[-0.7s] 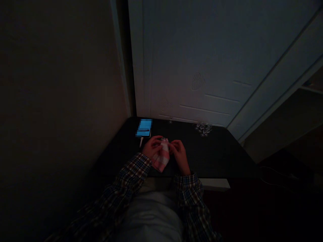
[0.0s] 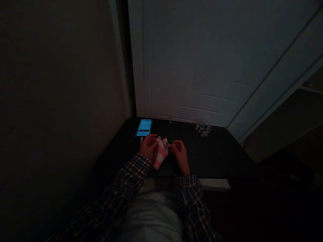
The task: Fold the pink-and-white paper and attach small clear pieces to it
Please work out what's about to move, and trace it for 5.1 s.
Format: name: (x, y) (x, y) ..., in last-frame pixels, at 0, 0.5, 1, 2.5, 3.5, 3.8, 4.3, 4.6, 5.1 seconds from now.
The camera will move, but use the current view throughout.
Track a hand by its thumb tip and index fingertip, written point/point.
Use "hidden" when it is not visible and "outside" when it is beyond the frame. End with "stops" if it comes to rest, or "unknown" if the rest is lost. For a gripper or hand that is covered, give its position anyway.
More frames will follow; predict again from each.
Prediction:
pink-and-white checked sheet: (161, 153) (161, 153) (162, 153) (162, 152) (161, 150) (160, 150) (162, 146) (170, 139) (168, 141)
small clear stemmed glass: (167, 143) (167, 143) (168, 145) (206, 136) stops
small clear stemmed glass: (171, 120) (171, 120) (171, 120) (171, 120) (171, 120) (170, 118) (177, 121) (185, 123) (186, 126)
left hand: (158, 142)/(157, 136) (161, 144)/(159, 137) (162, 147)/(161, 138) (161, 146)/(161, 140) (159, 143)/(158, 139) (158, 144)/(157, 140) (162, 139)/(161, 135) (172, 133)/(171, 130) (169, 135)/(165, 133)
right hand: (173, 145)/(174, 143) (172, 145)/(174, 143) (174, 144)/(172, 146) (204, 143)/(203, 142) (179, 133)/(176, 128) (171, 127)/(169, 122) (177, 130)/(174, 127) (182, 137)/(180, 136) (179, 137)/(177, 136)

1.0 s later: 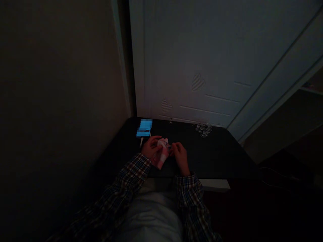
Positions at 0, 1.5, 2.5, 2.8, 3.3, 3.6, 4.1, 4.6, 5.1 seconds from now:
pink-and-white checked sheet: (162, 153) (162, 152) (161, 150) (160, 150) (162, 146) (170, 139) (168, 142) (171, 139) (171, 140)
small clear stemmed glass: (168, 145) (206, 136) stops
small clear stemmed glass: (171, 120) (171, 120) (171, 120) (170, 118) (177, 121) (185, 123) (186, 126) (184, 125) (183, 128)
left hand: (162, 147)/(161, 138) (162, 146)/(161, 141) (159, 144)/(158, 139) (158, 144)/(157, 140) (162, 139)/(161, 135) (172, 134)/(171, 130) (169, 135)/(165, 133) (174, 134)/(172, 131) (172, 133)/(169, 131)
right hand: (174, 145)/(172, 146) (204, 143)/(203, 142) (179, 133)/(176, 128) (171, 127)/(169, 122) (177, 130)/(174, 128) (182, 137)/(180, 136) (179, 138)/(177, 137) (180, 138)/(178, 135) (215, 124)/(211, 122)

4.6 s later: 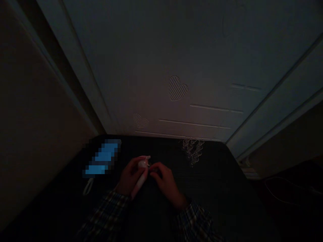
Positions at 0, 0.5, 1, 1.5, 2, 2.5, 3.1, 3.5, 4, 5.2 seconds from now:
small clear stemmed glass: (149, 167) (151, 169) (155, 167) (153, 165) (145, 163) (141, 162) (143, 166) (142, 165) (143, 171) (142, 167)
right hand: (152, 175)/(150, 170) (205, 152)/(201, 147) (209, 145)/(204, 142) (213, 146)/(209, 143) (151, 173)/(149, 164) (155, 167)/(154, 162) (160, 167)/(158, 164) (157, 167)/(159, 157) (158, 170)/(159, 178) (154, 168)/(156, 160)

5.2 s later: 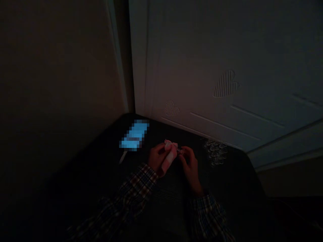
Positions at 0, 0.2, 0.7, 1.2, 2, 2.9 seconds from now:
right hand: (182, 155)/(183, 148) (183, 156)/(180, 154) (180, 156)/(181, 150) (185, 154)/(181, 160) (184, 153)/(181, 150) (184, 154)/(180, 153)

